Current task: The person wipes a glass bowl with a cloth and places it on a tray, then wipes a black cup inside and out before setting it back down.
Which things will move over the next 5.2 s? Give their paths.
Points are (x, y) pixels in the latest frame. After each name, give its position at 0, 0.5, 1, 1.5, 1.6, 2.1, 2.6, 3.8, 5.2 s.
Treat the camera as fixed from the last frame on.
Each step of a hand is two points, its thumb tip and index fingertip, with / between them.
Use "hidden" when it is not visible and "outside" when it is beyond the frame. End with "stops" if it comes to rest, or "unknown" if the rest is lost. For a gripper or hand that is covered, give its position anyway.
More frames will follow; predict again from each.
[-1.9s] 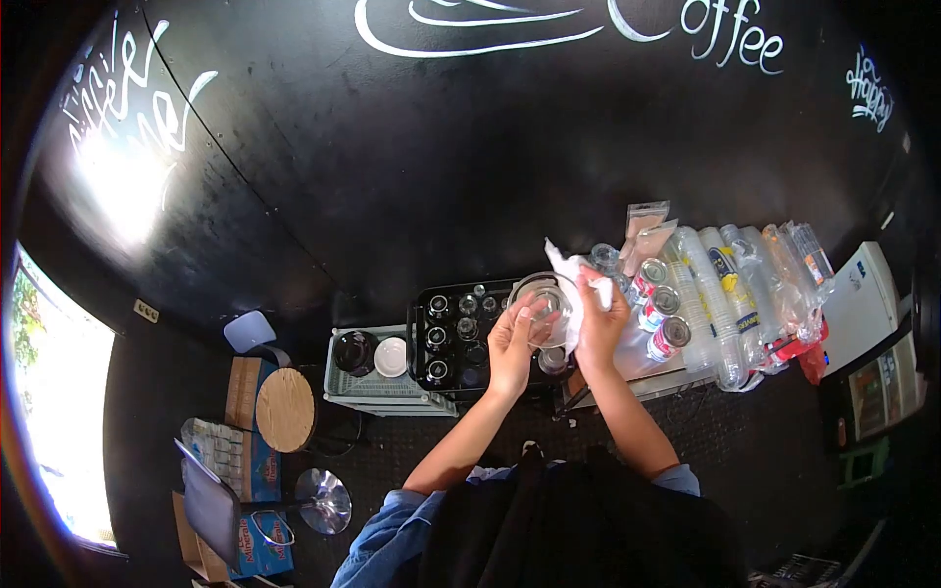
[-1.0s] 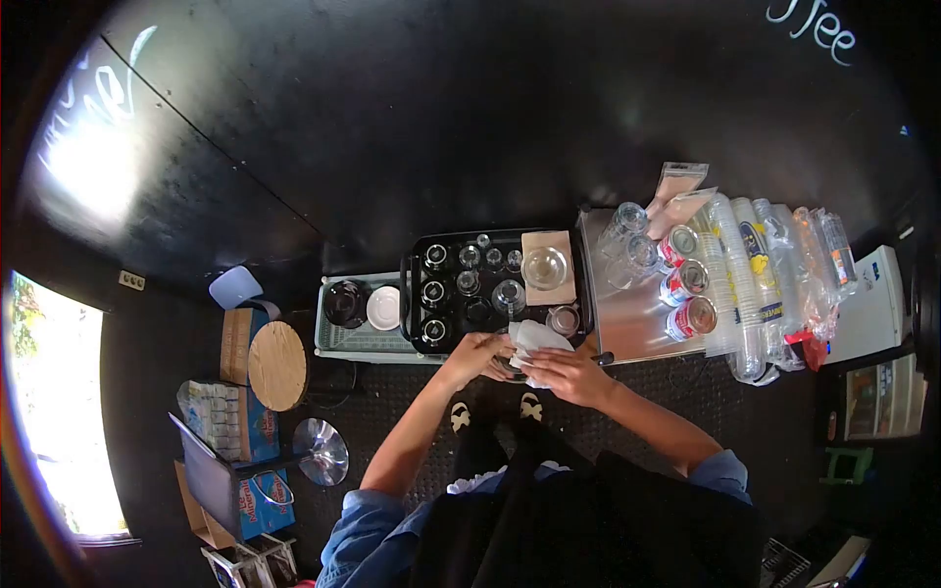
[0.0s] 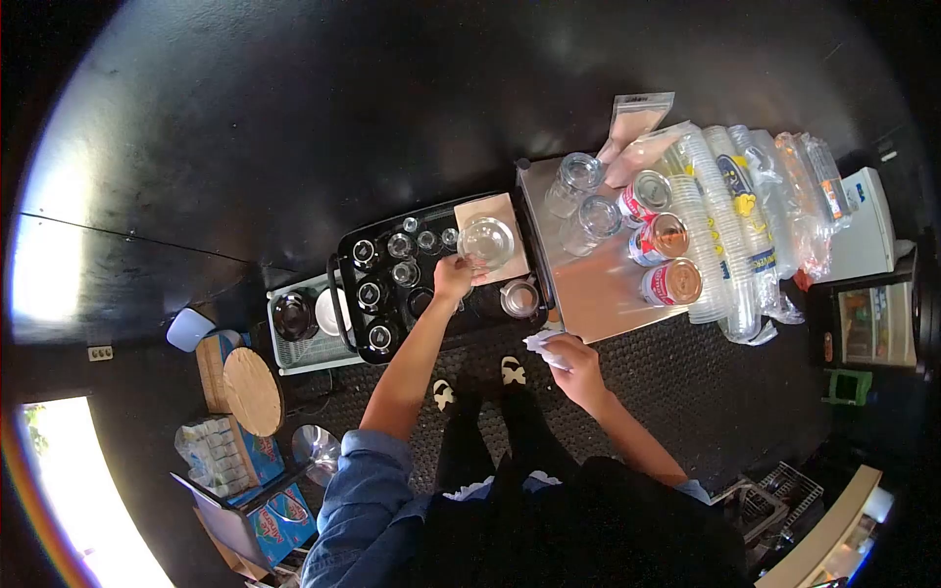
white wiping cloth: (548, 347) (534, 345) (502, 317) (511, 336) (512, 331) (421, 327) (460, 405) (456, 438) (486, 401)
small black dish: (422, 301) (422, 301) (422, 301) (426, 309) (424, 314) (396, 338) hidden hidden (466, 383)
left hand: (471, 255)/(478, 259) (474, 259)/(474, 276) (422, 304)/(407, 289) (416, 311)/(409, 311) (414, 316)/(406, 319) (358, 335)/(416, 306) (362, 388)/(465, 371) (361, 392)/(434, 349) (459, 416)/(469, 407)
right hand: (551, 361)/(547, 347) (546, 323)/(541, 317) (533, 285)/(505, 284) (537, 305)/(511, 302) (541, 298)/(516, 290) (413, 393)/(393, 357) (461, 457)/(426, 453) (449, 465)/(433, 441) (487, 401)/(464, 360)

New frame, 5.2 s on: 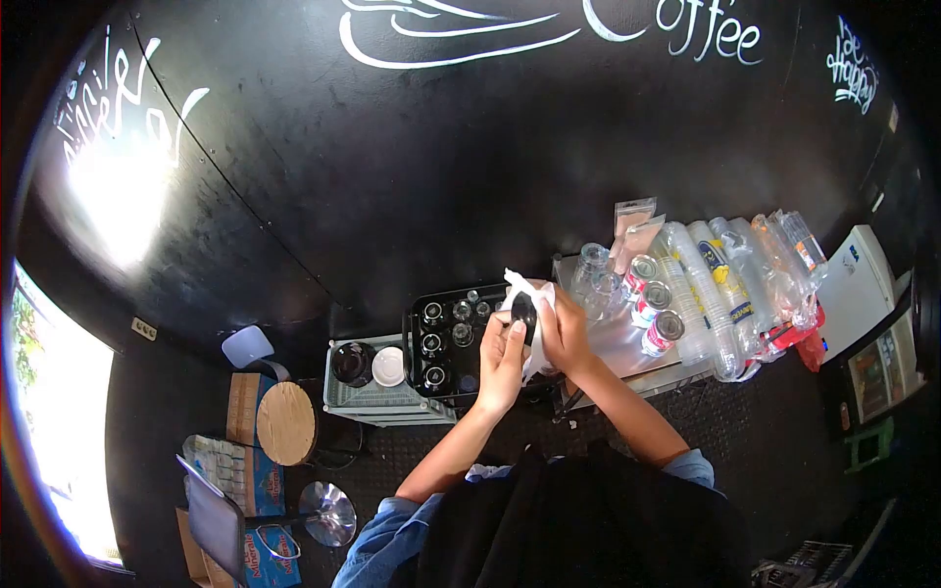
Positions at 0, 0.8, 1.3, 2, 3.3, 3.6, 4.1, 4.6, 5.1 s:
white wiping cloth: (535, 312) (544, 316) (539, 323) (554, 313) (584, 376) (620, 346) (605, 351) (616, 359) (616, 359)
small black dish: (523, 315) (525, 313) (533, 304) (514, 326) (512, 368) (515, 365) (514, 360) (526, 308) (526, 309)
left hand: (519, 327)/(525, 324) (507, 316)/(519, 317) (525, 318)/(529, 312) (506, 318)/(495, 318) (505, 359)/(505, 359) (508, 357)/(507, 357) (504, 353)/(504, 352) (516, 304)/(511, 305) (514, 303)/(504, 300)
right hand: (536, 309)/(527, 287) (536, 316)/(531, 286) (537, 321)/(534, 288) (564, 302)/(561, 294) (582, 359)/(579, 359) (616, 339)/(624, 326) (597, 348)/(615, 321) (534, 313)/(546, 300) (533, 317)/(547, 303)

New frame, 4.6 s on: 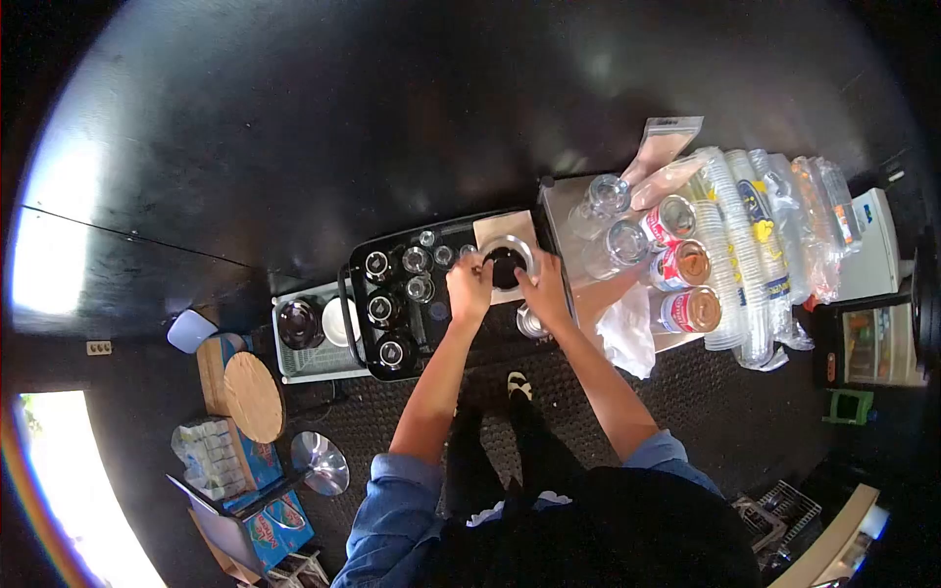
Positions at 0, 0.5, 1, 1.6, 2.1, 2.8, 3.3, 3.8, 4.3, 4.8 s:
clear glass bowl: (507, 260) (503, 261) (504, 263) (438, 334) (452, 342) (454, 336) (446, 339) (446, 339) hidden hidden
clear glass bowl: (507, 260) (503, 261) (504, 263) (438, 334) (452, 342) (454, 336) (446, 339) (446, 339) hidden hidden
small black dish: (504, 266) (503, 262) (504, 263) (438, 335) (452, 342) (454, 336) (446, 339) (446, 339) hidden hidden
black cup with white interior: (391, 353) (391, 353) (391, 353) (391, 353) (391, 353) (391, 353) (394, 350) (392, 350) (453, 356) (526, 356)
left hand: (489, 261)/(482, 261) (486, 257)/(471, 250) (486, 261)/(475, 252) (424, 338)/(416, 326) (441, 347)/(432, 333) (449, 352)/(433, 332) (406, 361)/(376, 331) (409, 365)/(374, 334) (427, 359)/(456, 345) (481, 337)/(544, 336)
right hand: (515, 272)/(533, 250) (514, 270)/(532, 247) (509, 268)/(530, 247) (449, 341)/(461, 312) (462, 349)/(475, 325) (463, 348)/(474, 319) (412, 363)/(410, 337) (415, 371)/(415, 349) (539, 359)/(545, 344) (639, 350)/(642, 346)

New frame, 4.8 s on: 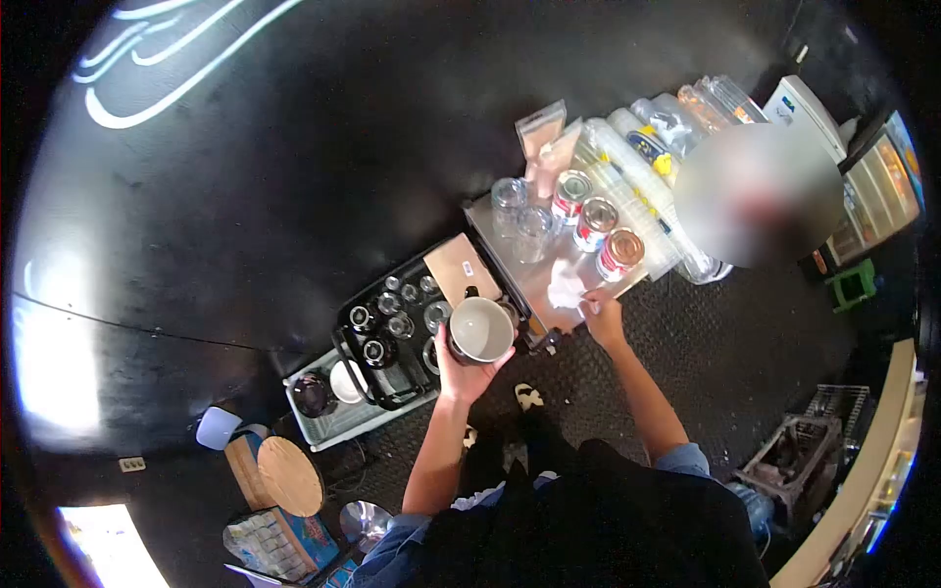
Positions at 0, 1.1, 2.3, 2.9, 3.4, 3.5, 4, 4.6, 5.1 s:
white wiping cloth: (566, 287) (453, 344) (448, 349) (451, 355) (449, 364) (456, 353) (456, 389) (499, 311) (421, 340)
black cup with white interior: (479, 331) (419, 346) (433, 380) (444, 373) (445, 375) (447, 370) (458, 395) (459, 390) (443, 383)
left hand: (437, 324)/(485, 309) (367, 350)/(434, 320) (384, 368)/(439, 342) (386, 360)/(443, 343) (380, 370)/(439, 343) (387, 379)/(444, 342) (408, 375)/(459, 360) (392, 390)/(436, 369) (425, 407)/(438, 369)
right hand: (583, 302)/(584, 298) (461, 397)/(439, 376) (463, 466)/(452, 405) (450, 430)/(451, 406) (473, 436)/(470, 409) (468, 433)/(472, 407) (474, 446)/(464, 418) (486, 338)/(467, 332) (433, 391)/(420, 358)

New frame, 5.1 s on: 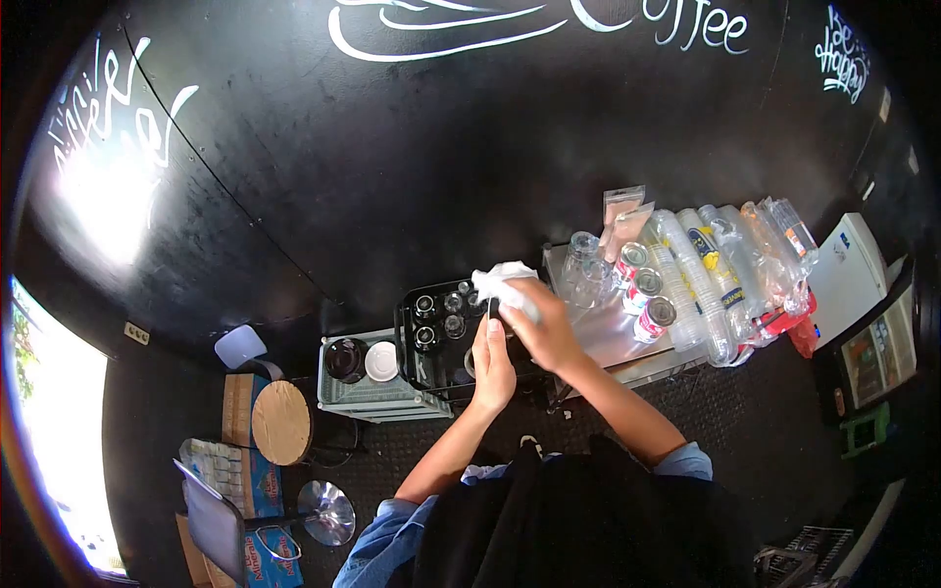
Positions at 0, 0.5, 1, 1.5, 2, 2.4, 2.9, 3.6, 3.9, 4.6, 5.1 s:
white wiping cloth: (504, 285) (496, 312) (508, 298) (507, 289) (532, 298) (512, 300) (519, 341) (551, 305) (557, 306) (535, 297) (429, 316)
black cup with white interior: (509, 318) (487, 333) (502, 313) (501, 308) (501, 312) (493, 318) (493, 312) (506, 280) (515, 278) (522, 285) (522, 285)
left hand: (493, 323)/(509, 307) (466, 316)/(481, 297) (499, 320)/(513, 299) (486, 308)/(502, 294) (465, 307)/(489, 290) (471, 307)/(493, 292) (470, 310)/(485, 300) (507, 275)/(502, 284) (524, 291)/(521, 289) (489, 276)/(507, 279) (410, 300)/(402, 287)
right hand: (508, 305)/(505, 287) (512, 365)/(493, 333) (507, 279)/(501, 283) (503, 282)/(500, 269) (531, 274)/(504, 274) (512, 300)/(504, 279) (527, 305)/(516, 321) (568, 299)/(556, 291) (573, 300)/(561, 294) (555, 281)/(538, 275) (461, 308)/(472, 274)

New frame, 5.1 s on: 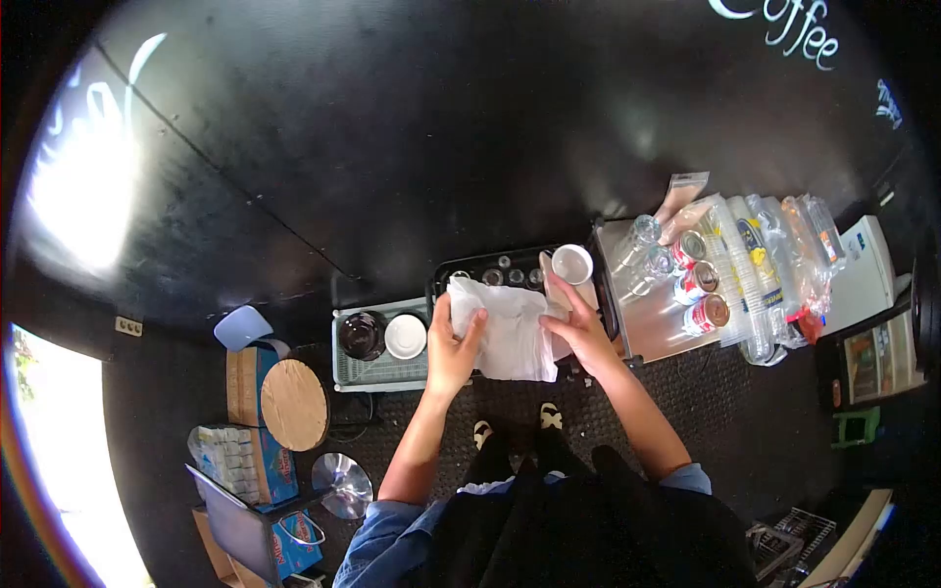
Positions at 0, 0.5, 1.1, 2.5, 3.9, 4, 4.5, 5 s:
white wiping cloth: (504, 329) (424, 375) (431, 397) (542, 332) (407, 404) (399, 421) (415, 424) (385, 422)
black cup with white interior: (463, 318) (463, 318) (463, 318) (466, 319) (408, 404) (402, 418) (413, 420) (387, 421)
left hand: (483, 312)/(469, 292) (405, 376)/(397, 347) (429, 389)/(428, 375) (479, 330)/(453, 304) (362, 385)/(412, 377) (355, 395)/(411, 388) (373, 408)/(419, 401) (340, 396)/(392, 415)
right hand: (544, 319)/(551, 274) (456, 371)/(449, 339) (444, 415)/(439, 385) (549, 328)/(549, 326) (400, 443)/(392, 430) (398, 465)/(397, 451) (409, 465)/(416, 449) (392, 473)/(400, 456)

